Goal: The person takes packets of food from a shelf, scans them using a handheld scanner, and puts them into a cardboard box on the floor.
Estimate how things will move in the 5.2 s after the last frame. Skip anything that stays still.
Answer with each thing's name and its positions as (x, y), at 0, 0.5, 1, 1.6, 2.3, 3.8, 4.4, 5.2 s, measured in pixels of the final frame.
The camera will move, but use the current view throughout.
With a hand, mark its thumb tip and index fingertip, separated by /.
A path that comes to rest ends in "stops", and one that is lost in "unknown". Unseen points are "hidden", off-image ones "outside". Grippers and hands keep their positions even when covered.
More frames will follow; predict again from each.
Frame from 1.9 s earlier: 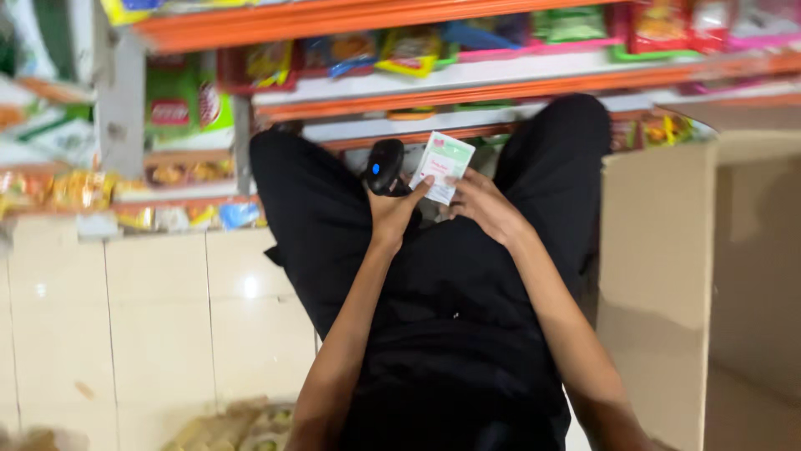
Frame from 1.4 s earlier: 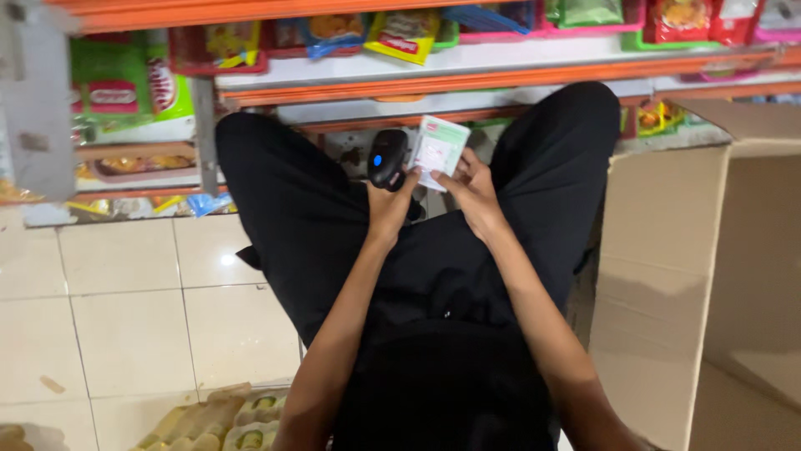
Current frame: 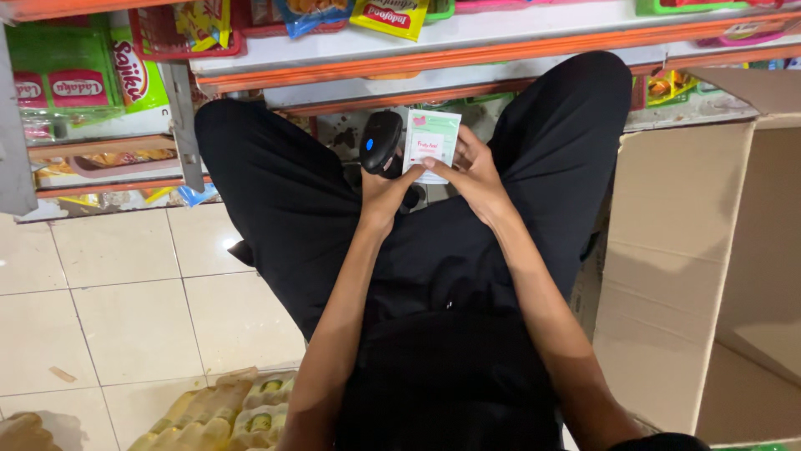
black handheld barcode scanner: (382, 144) (431, 175) (439, 180) (442, 179) (439, 177) (376, 161) (409, 147) (431, 177)
pink and pale green Nutrijell packet: (431, 145) (475, 124) (475, 123) (470, 123) (466, 124) (354, 115) (457, 143) (467, 132)
left hand: (425, 165)/(407, 154) (443, 183)/(429, 162) (450, 197)/(444, 182) (449, 196)/(445, 170) (445, 195)/(443, 166) (377, 137)/(374, 131) (432, 158)/(426, 155) (423, 185)/(427, 161)
right hand: (427, 163)/(433, 129) (473, 129)/(482, 122) (474, 128)/(483, 113) (469, 130)/(476, 134) (464, 132)/(475, 135) (500, 119)/(476, 117) (442, 155)/(466, 123) (465, 138)/(486, 122)

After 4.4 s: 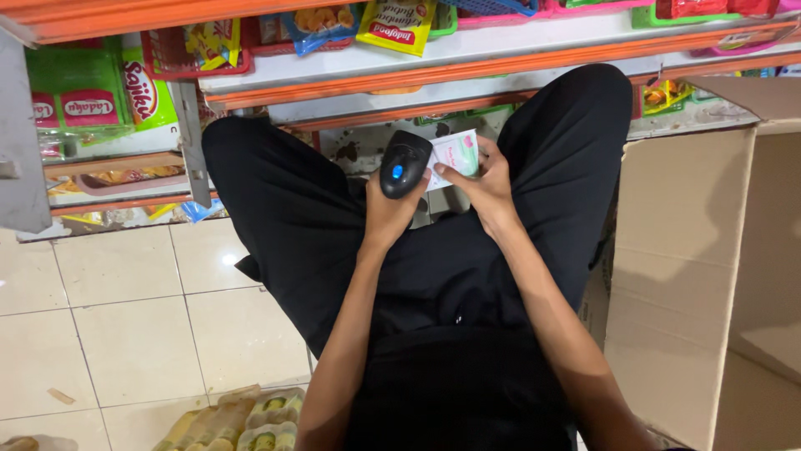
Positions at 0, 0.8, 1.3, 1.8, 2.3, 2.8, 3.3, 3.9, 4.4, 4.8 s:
black handheld barcode scanner: (404, 164) (427, 192) (428, 193) (426, 195) (425, 193) (379, 165) (367, 170) outside hidden hidden
pink and pale green Nutrijell packet: (452, 158) (460, 147) (461, 150) (458, 153) (459, 153) (433, 158) (433, 149) hidden hidden hidden
left hand: (427, 174)/(421, 170) (420, 200)/(423, 177) (416, 201)/(420, 173) (421, 203)/(423, 179) (417, 205)/(422, 180) (416, 173)/(389, 164) (408, 176)/(391, 169) unknown
right hand: (437, 171)/(460, 138) (459, 153)/(478, 136) (461, 155)/(480, 140) (457, 158)/(475, 144) (459, 159)/(475, 144) (472, 148)/(462, 157) (463, 155)/(454, 161) outside unknown

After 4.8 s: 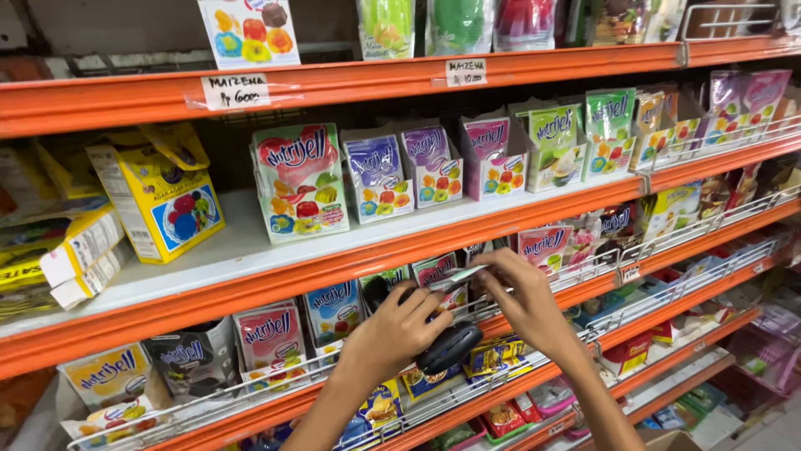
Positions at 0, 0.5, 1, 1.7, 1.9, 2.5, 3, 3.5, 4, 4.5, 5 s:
black handheld barcode scanner: (442, 345) (441, 347) (443, 347) (444, 351) (444, 354) outside outside outside outside outside outside
pink and pale green Nutrijell packet: (456, 277) (437, 269) (427, 272) (426, 269) (423, 248) stops
left hand: (421, 330)/(443, 312) (418, 332)/(437, 315) (423, 325)/(438, 315) (418, 332)/(437, 317) (424, 333)/(438, 318) outside outside outside outside outside outside
right hand: (481, 276)/(473, 262) (457, 275)/(456, 263) (453, 278)/(464, 269) (449, 284)/(453, 256) (465, 304)/(453, 284) outside outside outside outside outside outside

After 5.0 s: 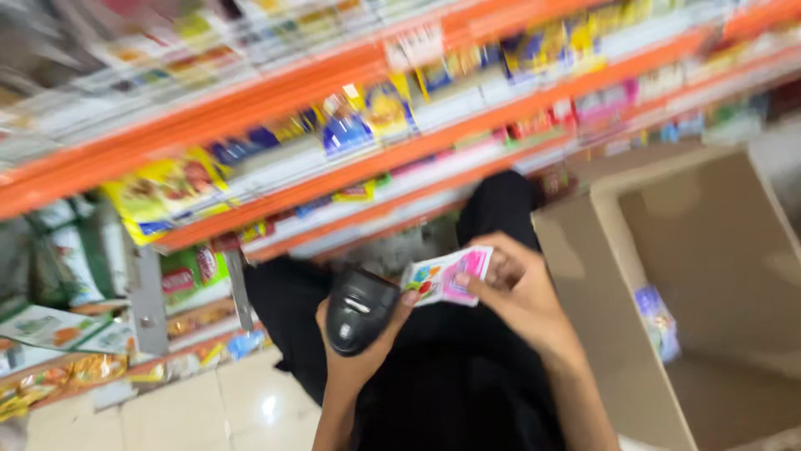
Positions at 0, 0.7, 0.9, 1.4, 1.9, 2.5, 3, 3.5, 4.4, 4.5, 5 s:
black handheld barcode scanner: (360, 309) (334, 257) (361, 277) (447, 231) outside hidden hidden hidden (775, 250) (729, 278) (674, 283)
magenta Nutrijell packet: (447, 277) (399, 275) (406, 294) (572, 179) hidden hidden hidden hidden hidden hidden hidden
left hand: (423, 302)/(404, 292) (382, 285)/(362, 272) (409, 294)/(398, 290) (447, 233)/(453, 155) unknown
right hand: (461, 278)/(465, 257) (471, 273)/(457, 255) (454, 322)/(450, 265) (564, 210)/(555, 189) unknown

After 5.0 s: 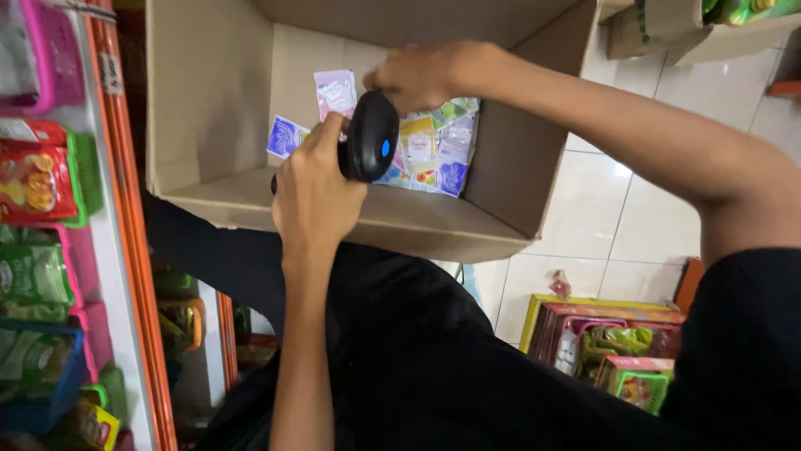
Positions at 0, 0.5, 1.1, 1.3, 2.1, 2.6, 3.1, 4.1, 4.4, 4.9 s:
black handheld barcode scanner: (368, 138) (364, 116) (356, 125) (355, 119) (184, 446) outside (194, 417) (191, 423) (198, 418) (234, 400)
yellow Nutrijell packet: (418, 138) hidden hidden hidden outside outside (198, 422) (171, 430) (162, 407) (177, 394)
left hand: (352, 170)/(343, 130) (358, 134)/(339, 105) (357, 147)/(326, 115) (348, 150)/(319, 101) (221, 416)/(198, 400) outside (198, 406)/(197, 396) (199, 414)/(192, 415) (213, 413)/(199, 412) (243, 413)/(214, 401)
right hand: (382, 105)/(375, 95) (432, 140)/(414, 127) (406, 124)/(392, 111) (384, 93)/(367, 93) (152, 409)/(125, 381) (186, 387)/(195, 389) (226, 388)/(215, 377) (222, 393)/(198, 378) (197, 361)/(192, 359) (205, 347)/(199, 343)

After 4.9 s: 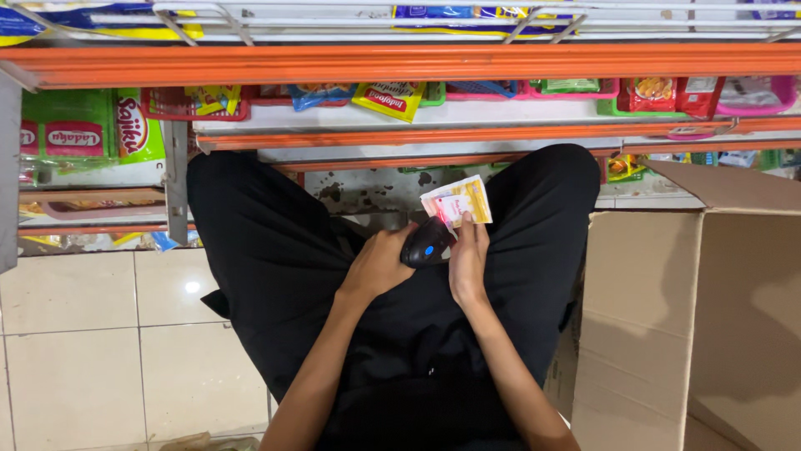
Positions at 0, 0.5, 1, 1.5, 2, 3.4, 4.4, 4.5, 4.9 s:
black handheld barcode scanner: (425, 243) (385, 199) (391, 205) (409, 244) (412, 247) hidden hidden hidden hidden
left hand: (415, 253)/(418, 223) (422, 223)/(409, 216) (427, 226)/(413, 216) (405, 249)/(404, 230) (416, 272)/(417, 239) unknown
right hand: (469, 214)/(459, 202) (442, 222)/(436, 214) (433, 228)/(503, 200) (455, 215)/(478, 193) (454, 226)/(480, 203) unknown

